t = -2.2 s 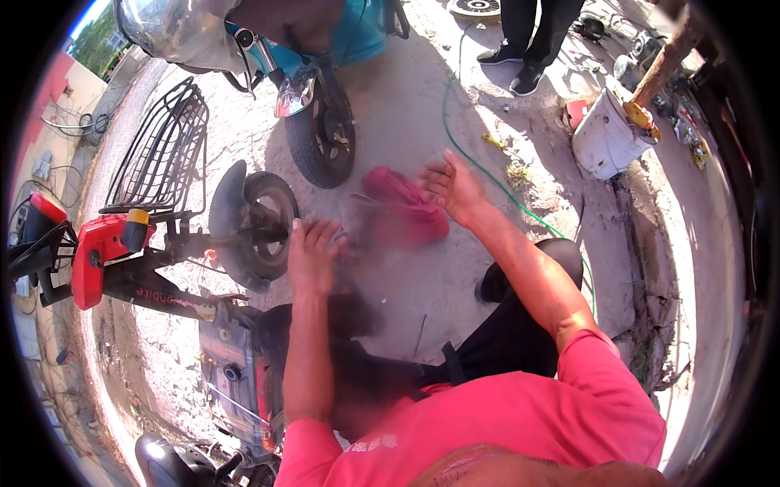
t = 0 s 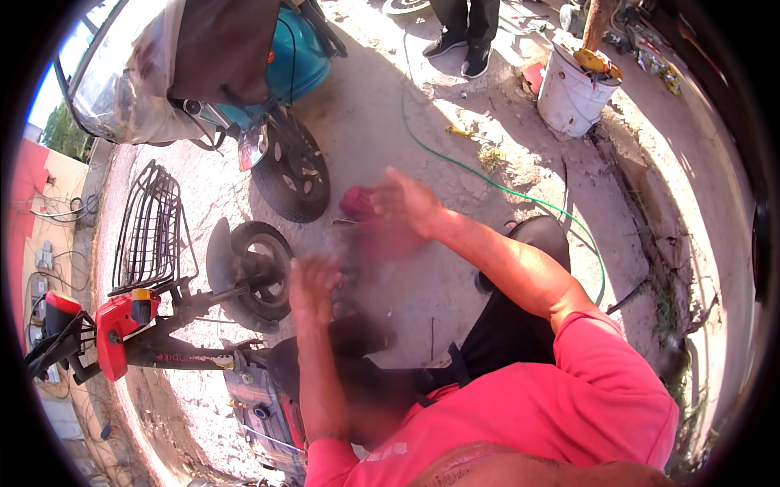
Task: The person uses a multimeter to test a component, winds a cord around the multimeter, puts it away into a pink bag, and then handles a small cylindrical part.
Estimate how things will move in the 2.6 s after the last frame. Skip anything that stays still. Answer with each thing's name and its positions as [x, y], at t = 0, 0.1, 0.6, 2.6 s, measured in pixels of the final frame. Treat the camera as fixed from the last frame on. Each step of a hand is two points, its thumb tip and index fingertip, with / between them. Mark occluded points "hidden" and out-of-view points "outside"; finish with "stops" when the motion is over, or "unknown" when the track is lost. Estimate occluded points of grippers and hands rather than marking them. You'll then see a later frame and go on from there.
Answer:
right hand: [389, 170]/[376, 190] [389, 170]/[377, 190] [390, 172]/[377, 191] [377, 227]/[377, 230]

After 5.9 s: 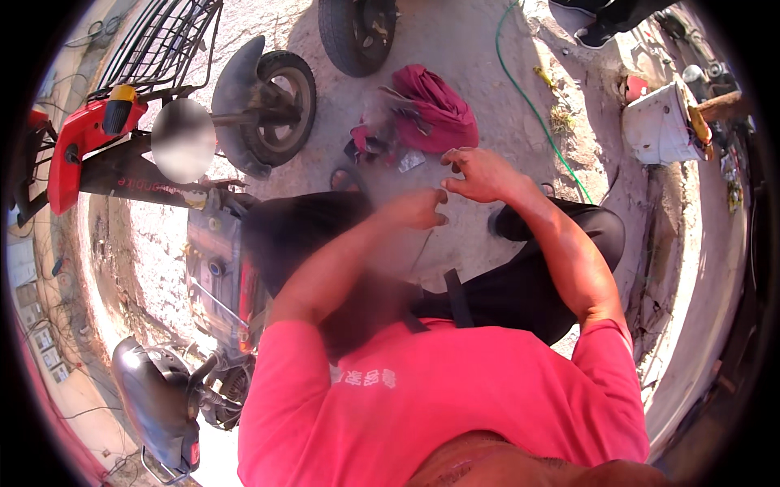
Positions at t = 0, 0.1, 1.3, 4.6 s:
pink fabric bag with contents: [427, 112] [427, 112] [444, 101] outside
left hand: [448, 228]/[448, 207] [437, 212]/[434, 192] [411, 85]/[399, 78] unknown
right hand: [450, 185]/[450, 162] [449, 184]/[449, 160] [442, 254]/[441, 233] [441, 165]/[441, 140]

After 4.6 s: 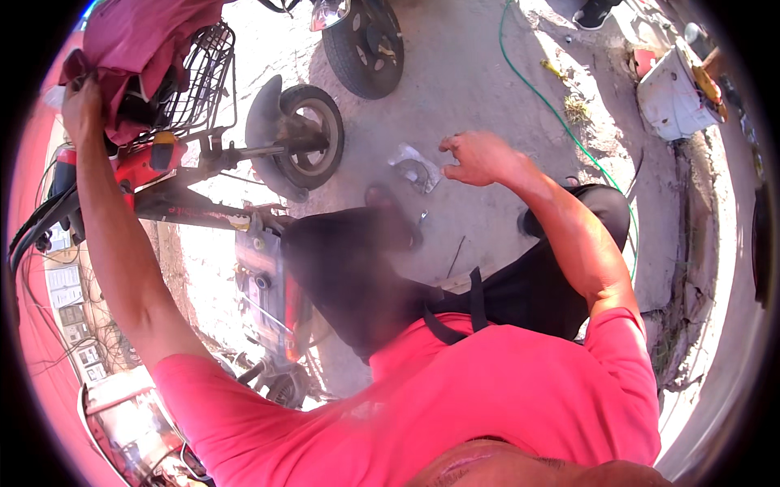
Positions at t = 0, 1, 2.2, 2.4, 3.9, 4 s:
pink fabric bag with contents: [144, 51] [165, 62] [164, 72] stops
left hand: [89, 69]/[79, 82] [140, 55]/[121, 48] [400, 171]/[385, 160] [405, 169]/[388, 156] [115, 105]/[106, 114] [125, 107]/[122, 118]
right hand: [449, 170]/[448, 148] [446, 175]/[447, 153] [458, 195]/[460, 174] [460, 198]/[460, 177] [454, 193]/[452, 170] [452, 193]/[452, 171]

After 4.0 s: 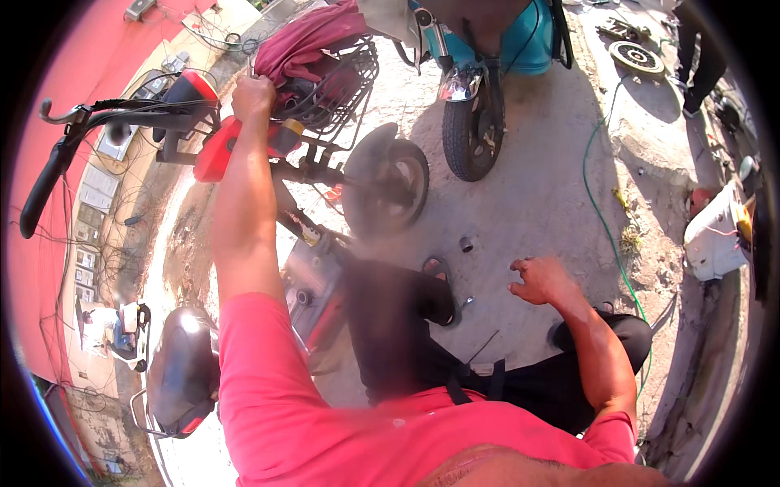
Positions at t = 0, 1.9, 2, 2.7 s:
left hand: [261, 76]/[251, 84] [257, 72]/[251, 83] [257, 74]/[245, 80] [461, 232]/[454, 238]
right hand: [512, 287]/[517, 268] [507, 294]/[509, 275] [509, 299]/[512, 282] [502, 329]/[506, 314]

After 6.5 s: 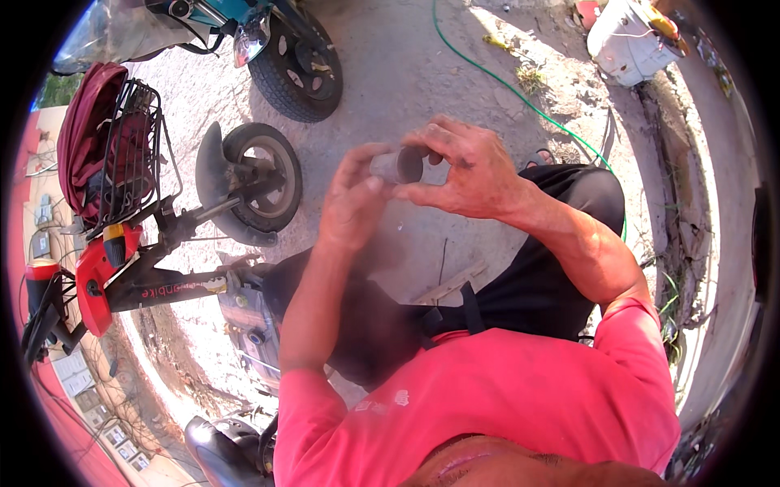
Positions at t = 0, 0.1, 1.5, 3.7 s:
small gray cylindrical part: [397, 167] [399, 167] [372, 114] [372, 114]
left hand: [374, 180]/[386, 145] [375, 179]/[388, 145] [319, 155]/[333, 141] [90, 177]/[77, 176]
right hand: [407, 191]/[412, 146] [406, 191]/[412, 147] [418, 178]/[418, 145] [436, 213]/[427, 184]

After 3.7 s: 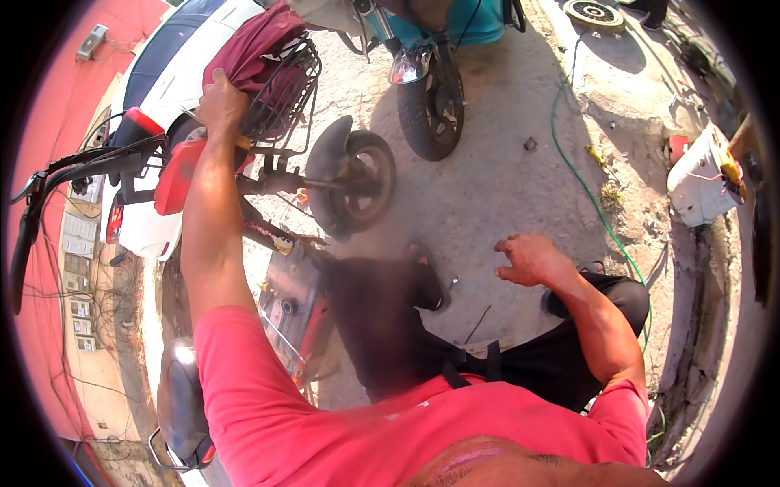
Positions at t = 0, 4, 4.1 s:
pink fabric bag with contents: [260, 61] [476, 191] [476, 191]
small shiny metal wrench: [453, 281] [447, 257] [448, 256]
left hand: [234, 88]/[221, 78] [446, 262]/[443, 263] [445, 262]/[442, 262]
right hand: [501, 273]/[503, 248] [492, 334]/[490, 321] [493, 334]/[491, 321]

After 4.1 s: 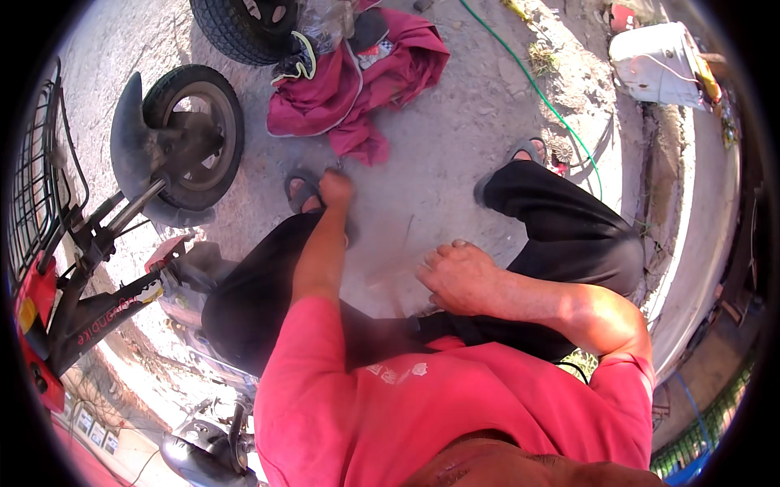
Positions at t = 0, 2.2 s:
small shiny metal wrench: [339, 166] [334, 145]
left hand: [339, 174]/[335, 174] [361, 158]/[356, 157]
right hand: [440, 295]/[431, 274] [401, 143]/[397, 130]

